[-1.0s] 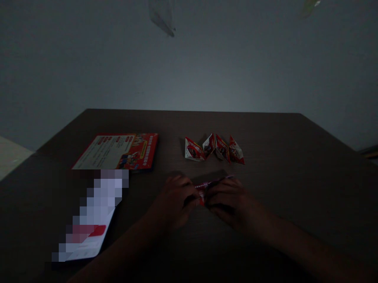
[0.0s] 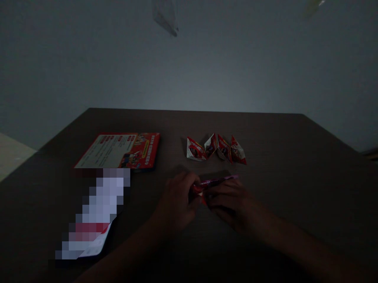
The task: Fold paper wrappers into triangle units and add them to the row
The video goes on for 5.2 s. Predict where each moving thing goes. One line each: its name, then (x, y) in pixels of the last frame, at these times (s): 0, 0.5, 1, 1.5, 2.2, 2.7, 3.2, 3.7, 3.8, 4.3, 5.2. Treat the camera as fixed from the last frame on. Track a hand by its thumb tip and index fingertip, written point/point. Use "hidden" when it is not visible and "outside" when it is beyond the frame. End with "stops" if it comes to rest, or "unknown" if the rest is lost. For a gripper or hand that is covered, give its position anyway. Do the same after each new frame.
partly folded red printed paper: (209, 186) (210, 185) (218, 181) (223, 180) stops
left hand: (197, 198)/(201, 188) (196, 196)/(198, 185) (196, 192)/(202, 186) (205, 209)/(216, 196) (205, 210)/(216, 193) (207, 211)/(218, 194) (208, 213)/(218, 194) (209, 211)/(216, 196) (208, 212)/(215, 196) (213, 213)/(214, 195) (216, 217)/(215, 195)
right hand: (213, 210)/(207, 210) (211, 210)/(204, 211) (215, 206)/(205, 198) (219, 206)/(209, 200) (223, 203)/(217, 204) (224, 203)/(222, 208) (225, 204)/(222, 208) (221, 205)/(218, 207) (220, 206)/(216, 206) (220, 209)/(214, 205) (220, 211)/(216, 208)

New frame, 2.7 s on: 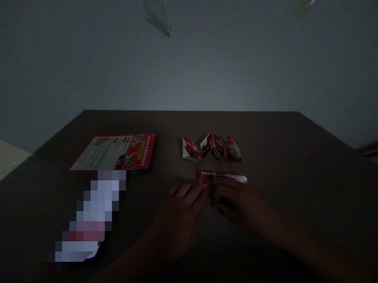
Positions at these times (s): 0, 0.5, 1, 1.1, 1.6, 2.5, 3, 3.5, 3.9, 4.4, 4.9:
partly folded red printed paper: (219, 178) (219, 178) (218, 178) (218, 178) (218, 179) (218, 179) (218, 179) (210, 190) (207, 188) (201, 182) (199, 179)
left hand: (200, 210)/(212, 194) (202, 213)/(212, 194) (203, 211)/(210, 196) (202, 211)/(209, 195) (207, 212)/(209, 195) (210, 217)/(209, 194) (210, 216)/(211, 196) (204, 211)/(201, 195) (205, 211)/(213, 197) (197, 204)/(203, 201) (199, 204)/(206, 200)
right hand: (218, 203)/(215, 207) (218, 203)/(215, 207) (214, 204)/(212, 206) (214, 206)/(210, 206) (214, 209)/(208, 204) (214, 210)/(210, 207) (216, 207)/(209, 203) (226, 185)/(220, 180) (220, 187)/(217, 184) (224, 201)/(211, 194) (215, 201)/(209, 199)

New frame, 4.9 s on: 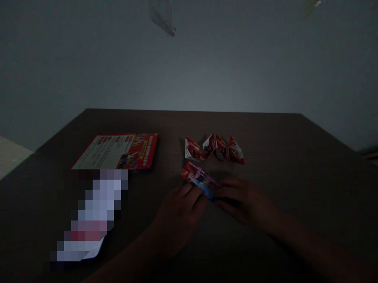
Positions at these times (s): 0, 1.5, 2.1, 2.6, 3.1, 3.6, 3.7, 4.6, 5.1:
partly folded red printed paper: (203, 180) (199, 179) (199, 180) (200, 180) (202, 182) (205, 183) (209, 171) (212, 186) (213, 184)
left hand: (202, 205)/(209, 201) (202, 210)/(206, 211) (202, 211)/(206, 210) (203, 212)/(206, 213) (202, 212)/(207, 212) (198, 203)/(208, 197) (191, 195)/(201, 188) (188, 193)/(193, 181) (191, 196)/(197, 189)
right hand: (219, 202)/(212, 200) (211, 196)/(214, 193) (216, 196)/(213, 194) (216, 195)/(213, 190) (222, 192)/(213, 181) (222, 191)/(218, 177) (224, 189)/(222, 175) (232, 181)/(242, 176) (239, 175)/(243, 176)

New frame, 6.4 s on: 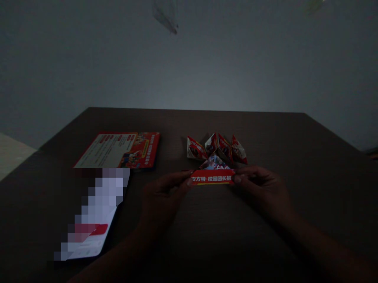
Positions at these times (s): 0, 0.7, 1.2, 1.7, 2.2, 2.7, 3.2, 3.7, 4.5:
partly folded red printed paper: (213, 172) (213, 175) (214, 181) (213, 177) (213, 177) (213, 177) (223, 204) (231, 227) (248, 230)
left hand: (191, 180)/(191, 172) (193, 179)/(196, 183) (204, 191)/(203, 188) (195, 180)/(200, 188) (195, 180)/(188, 176) (192, 183)/(189, 181) (204, 199)/(207, 198) (212, 211)/(217, 210) (223, 236)/(229, 229)
right hand: (234, 179)/(235, 173) (231, 183)/(232, 173) (224, 193)/(226, 177) (223, 191)/(225, 177) (223, 190)/(224, 178) (224, 190)/(225, 179) (220, 203)/(219, 197) (220, 209)/(217, 212) (226, 213)/(224, 215)

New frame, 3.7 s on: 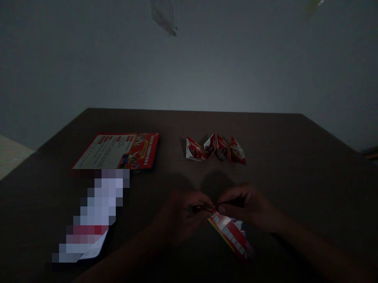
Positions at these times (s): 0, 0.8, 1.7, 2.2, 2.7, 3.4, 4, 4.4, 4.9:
partly folded red printed paper: (229, 230) (246, 233) (237, 227) stops
left hand: (211, 214)/(215, 212) (221, 239)/(226, 232) (211, 209)/(209, 219) (213, 212)/(209, 225) (214, 213)/(212, 223) (213, 214)/(214, 222) (212, 211)/(212, 219) (214, 212)/(213, 221) (213, 211)/(209, 222)
right hand: (218, 212)/(216, 214) (224, 217)/(223, 218) (218, 210)/(221, 215) (219, 213)/(220, 217) (217, 210)/(219, 215) (216, 209)/(218, 214) stops

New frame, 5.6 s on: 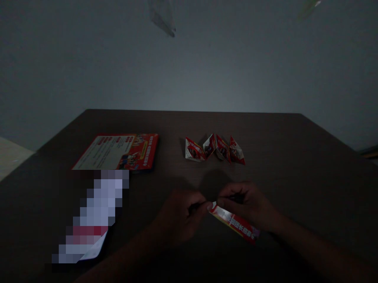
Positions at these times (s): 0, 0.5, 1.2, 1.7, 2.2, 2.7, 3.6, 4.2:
partly folded red printed paper: (233, 221) (228, 217) (225, 220) (225, 222) (225, 224) (220, 216) (213, 198) (217, 189)
left hand: (210, 205)/(205, 218) (206, 201)/(205, 210) (209, 201)/(206, 217) (211, 206)/(192, 222) (212, 207)/(202, 227) (214, 210)/(209, 220) (204, 198)/(206, 206) (210, 221)/(211, 195)
right hand: (217, 202)/(219, 207) (218, 199)/(218, 203) (217, 205)/(217, 210) (217, 209)/(218, 213) (217, 211)/(220, 216) (218, 203)/(217, 208) (219, 193)/(219, 199) (222, 187)/(221, 192)

